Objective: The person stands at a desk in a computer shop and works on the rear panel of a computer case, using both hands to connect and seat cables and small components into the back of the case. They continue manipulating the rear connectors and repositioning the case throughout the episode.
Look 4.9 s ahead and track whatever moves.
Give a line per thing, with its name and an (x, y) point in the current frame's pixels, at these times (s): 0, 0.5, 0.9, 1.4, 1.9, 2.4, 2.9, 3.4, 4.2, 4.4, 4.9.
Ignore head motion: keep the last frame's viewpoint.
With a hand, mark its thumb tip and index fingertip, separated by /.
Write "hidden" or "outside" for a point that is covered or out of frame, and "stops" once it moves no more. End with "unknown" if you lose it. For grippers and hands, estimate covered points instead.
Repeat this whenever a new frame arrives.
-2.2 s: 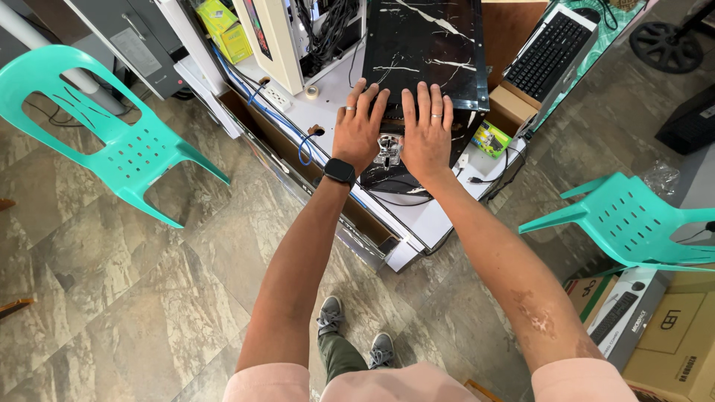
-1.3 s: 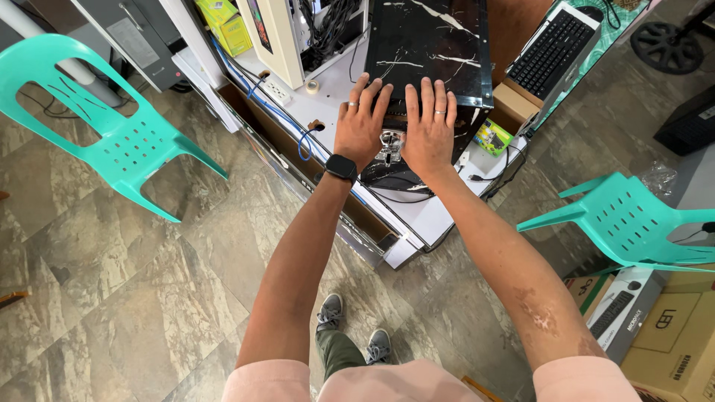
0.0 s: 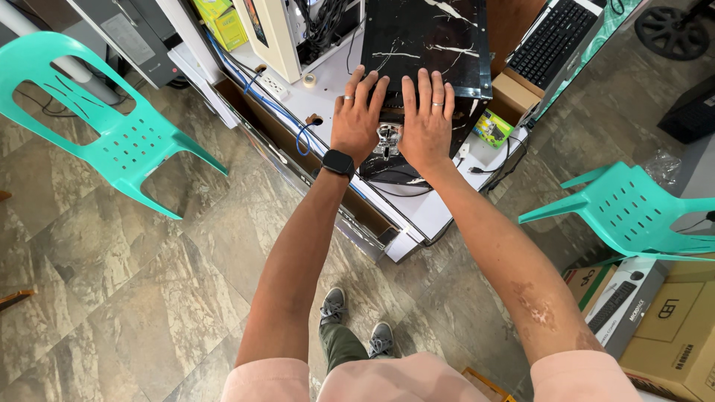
left hand: (370, 116)/(385, 78) (369, 114)/(385, 77) (371, 114)/(384, 77) (370, 112)/(384, 76) (369, 113)/(384, 76) (370, 115)/(384, 77) (372, 122)/(385, 78) (374, 157)/(353, 125) (369, 147)/(352, 112) (367, 140)/(382, 120) (364, 143)/(381, 120)

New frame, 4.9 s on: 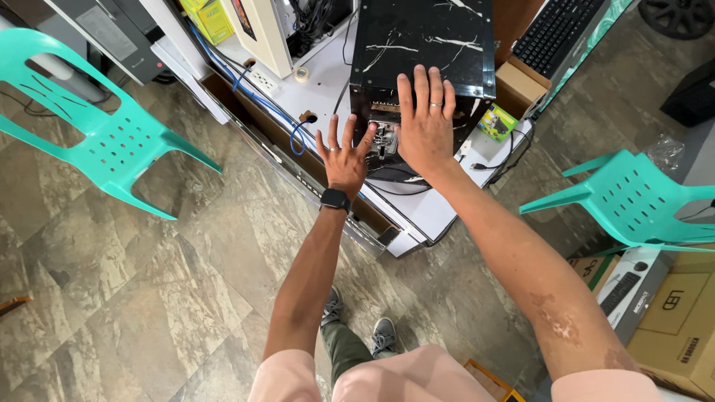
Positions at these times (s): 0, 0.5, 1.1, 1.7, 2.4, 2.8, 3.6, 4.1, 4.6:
left hand: (361, 143)/(378, 119) (370, 141)/(334, 113) (370, 120)/(354, 104) (370, 121)/(381, 72) (361, 110)/(380, 68) (363, 111)/(382, 69) (361, 113)/(381, 69) (361, 111)/(381, 67) (366, 109)/(384, 67)

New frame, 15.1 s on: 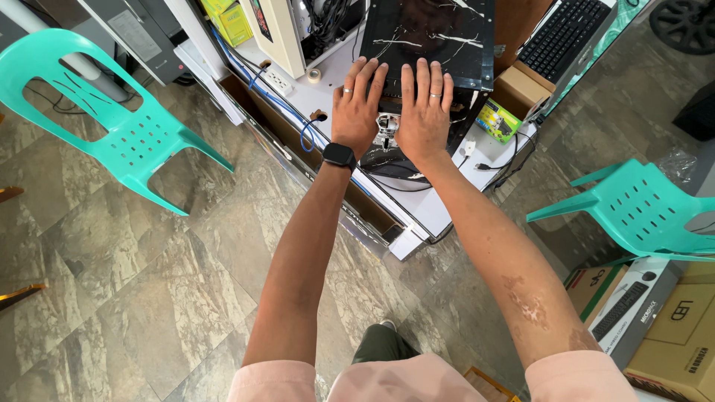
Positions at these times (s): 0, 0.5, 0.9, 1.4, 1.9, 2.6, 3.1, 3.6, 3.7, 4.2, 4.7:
black marble-patterned computer case: (427, 59) (429, 61) (428, 59) (426, 66) (426, 63) (412, 66) (405, 61) (407, 62) (407, 62) (405, 56) (405, 55)
right hand: (399, 116)/(407, 66) (401, 116)/(410, 67) (402, 116)/(410, 66) (405, 113)/(409, 66) (399, 117)/(407, 69) (391, 117)/(398, 67) (388, 119)/(392, 62) (385, 119)/(393, 62) (383, 121)/(394, 63) (383, 122)/(394, 67) (376, 121)/(396, 65)

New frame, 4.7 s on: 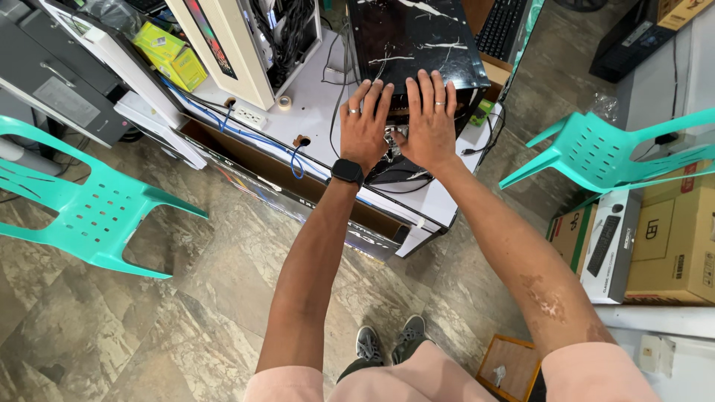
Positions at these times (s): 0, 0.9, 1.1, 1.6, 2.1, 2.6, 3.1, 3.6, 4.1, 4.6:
right hand: (396, 132)/(412, 79) (376, 123)/(411, 77) (378, 123)/(411, 78) (381, 128)/(408, 79) stops

